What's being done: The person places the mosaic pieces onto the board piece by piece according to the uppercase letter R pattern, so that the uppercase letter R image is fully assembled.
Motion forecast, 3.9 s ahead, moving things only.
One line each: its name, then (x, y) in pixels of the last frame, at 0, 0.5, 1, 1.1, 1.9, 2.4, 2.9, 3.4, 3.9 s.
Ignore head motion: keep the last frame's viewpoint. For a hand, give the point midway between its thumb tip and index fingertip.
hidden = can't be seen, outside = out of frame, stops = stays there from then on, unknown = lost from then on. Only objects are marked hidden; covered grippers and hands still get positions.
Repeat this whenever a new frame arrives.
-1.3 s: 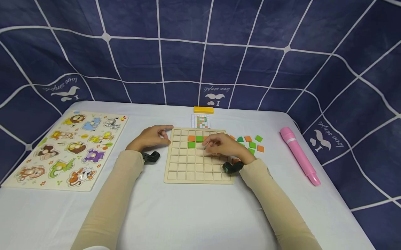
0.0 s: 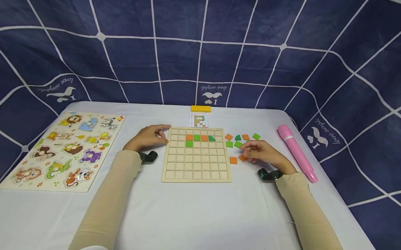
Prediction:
orange square tile: (242, 158) (242, 158) (242, 158) (242, 158) (243, 154) (234, 149) (216, 147) (202, 147) (194, 149)
right hand: (242, 153) (245, 155) (245, 159) (245, 159) (245, 157) (236, 151) (217, 149) (202, 149) (193, 151)

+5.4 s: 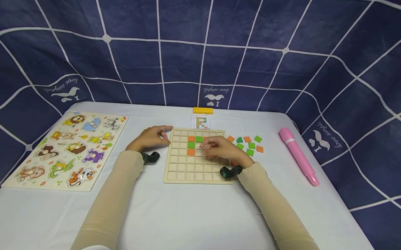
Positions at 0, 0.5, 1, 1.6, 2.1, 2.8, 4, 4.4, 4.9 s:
light green square tile: (251, 152) (251, 152) (251, 152) (251, 152) (251, 152) (251, 152) (237, 148) (222, 146) (208, 146)
right hand: (199, 152) (221, 151) (245, 150) (251, 149) (253, 150) (252, 155) (239, 150) (223, 148) (208, 148)

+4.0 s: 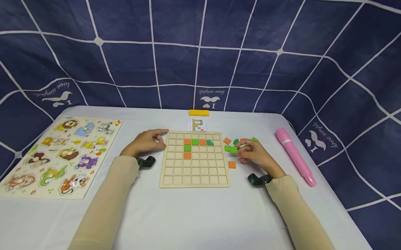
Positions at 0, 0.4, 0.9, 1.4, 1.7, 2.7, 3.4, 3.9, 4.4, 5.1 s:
light green square tile: (234, 150) (219, 148) (204, 149) (196, 152) stops
right hand: (235, 152) (219, 150) (204, 151) (196, 154) (195, 155) (195, 157) (213, 153) (240, 154) (240, 157) (234, 166)

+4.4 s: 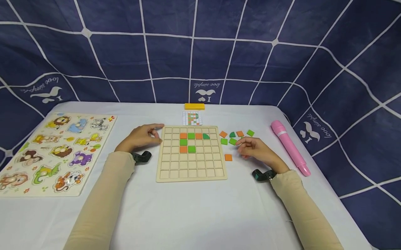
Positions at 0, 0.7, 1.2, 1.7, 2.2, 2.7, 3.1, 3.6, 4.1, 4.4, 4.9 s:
orange square tile: (228, 158) (228, 158) (229, 156) (227, 149) (211, 145) (206, 146) (203, 148) stops
right hand: (237, 150) (231, 159) (231, 160) (229, 152) (212, 147) (206, 148) (202, 149) (200, 150) (209, 143) (223, 134) (232, 133)

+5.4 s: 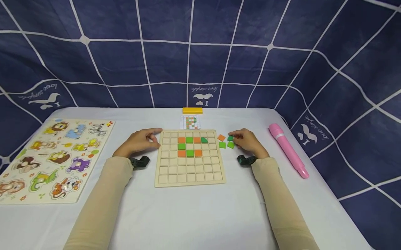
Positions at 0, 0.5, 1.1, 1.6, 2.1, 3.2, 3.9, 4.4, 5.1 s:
dark green quarter-circle tile: (231, 138) (232, 137) (234, 134) (225, 135) (214, 142) (205, 152) stops
right hand: (231, 138) (233, 137) (232, 134) (224, 135) (214, 141) (204, 153) (207, 149) (231, 135) (248, 138)

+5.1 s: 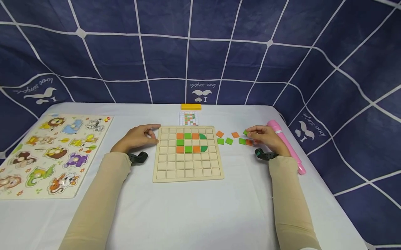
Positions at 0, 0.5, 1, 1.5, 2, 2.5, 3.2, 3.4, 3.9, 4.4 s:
light green square tile: (242, 141) (242, 141) (242, 141) (242, 139) (235, 133) (217, 136) (205, 140) stops
right hand: (247, 135) (245, 141) (244, 143) (244, 141) (237, 135) (218, 137) (205, 141) (204, 142) (203, 143) (207, 140)

